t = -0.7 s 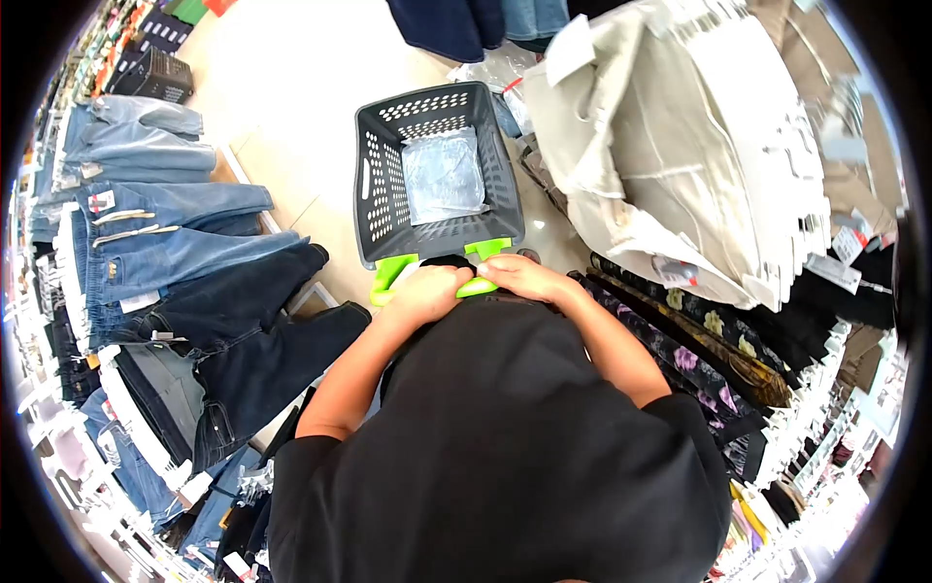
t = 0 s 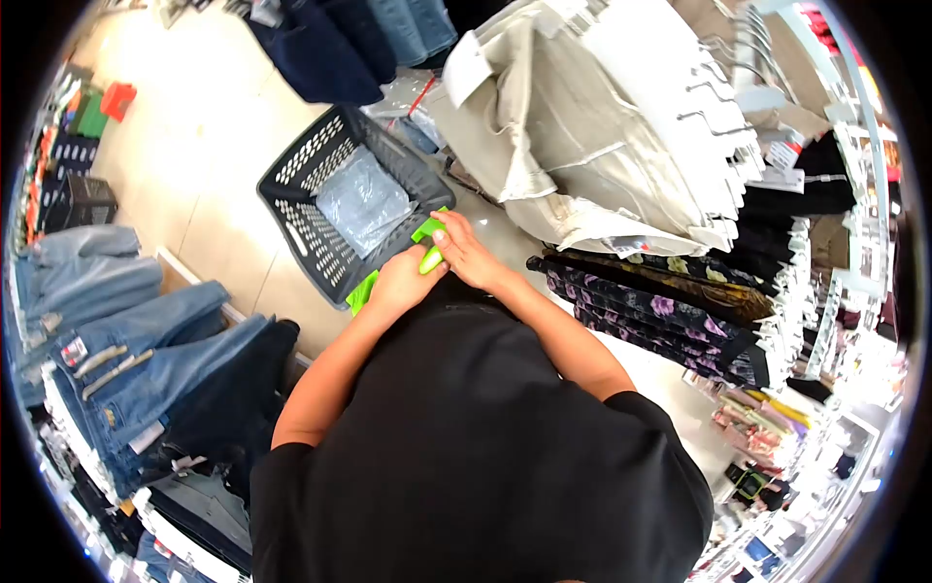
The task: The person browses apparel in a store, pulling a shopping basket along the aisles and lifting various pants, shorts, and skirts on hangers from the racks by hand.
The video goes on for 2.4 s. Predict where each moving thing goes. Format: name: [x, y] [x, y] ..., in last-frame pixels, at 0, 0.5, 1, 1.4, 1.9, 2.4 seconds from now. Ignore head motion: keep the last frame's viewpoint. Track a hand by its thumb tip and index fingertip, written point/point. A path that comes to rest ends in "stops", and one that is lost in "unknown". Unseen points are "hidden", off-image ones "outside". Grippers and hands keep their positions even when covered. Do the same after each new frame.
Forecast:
dark gray shopping basket with green handle: [354, 207] [382, 217] stops
beige shorts on white clip hanger: [556, 143] [556, 143] [522, 168] [548, 208] [542, 274] [512, 329]
left hand: [446, 264]/[425, 262] [512, 24]/outside [507, 20]/[495, 10] [533, 67]/[521, 49] [554, 173]/[544, 168] [572, 223]/[556, 241]
right hand: [437, 238]/[435, 215] [689, 290]/[705, 282] [714, 263]/[702, 231] [733, 305]/[724, 269] [672, 386]/[667, 359] [629, 430]/[635, 407]

